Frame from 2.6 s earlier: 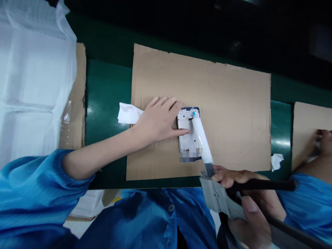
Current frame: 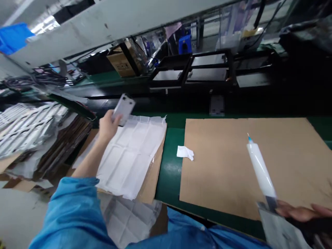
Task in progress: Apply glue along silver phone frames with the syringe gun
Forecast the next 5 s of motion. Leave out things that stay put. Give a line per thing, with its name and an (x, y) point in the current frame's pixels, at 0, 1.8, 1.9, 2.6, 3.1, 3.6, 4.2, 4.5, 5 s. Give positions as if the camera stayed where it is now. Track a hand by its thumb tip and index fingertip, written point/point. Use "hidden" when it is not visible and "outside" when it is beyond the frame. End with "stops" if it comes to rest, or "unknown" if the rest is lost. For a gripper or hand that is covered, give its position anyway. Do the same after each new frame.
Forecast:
syringe glue gun: hidden (268, 213) (264, 207) (255, 199) (247, 196) (246, 194) (249, 197) (249, 199) (281, 238)
silver phone frame: (123, 110) (235, 169) stops
left hand: (124, 115)/(121, 116) (230, 164)/(226, 148) stops

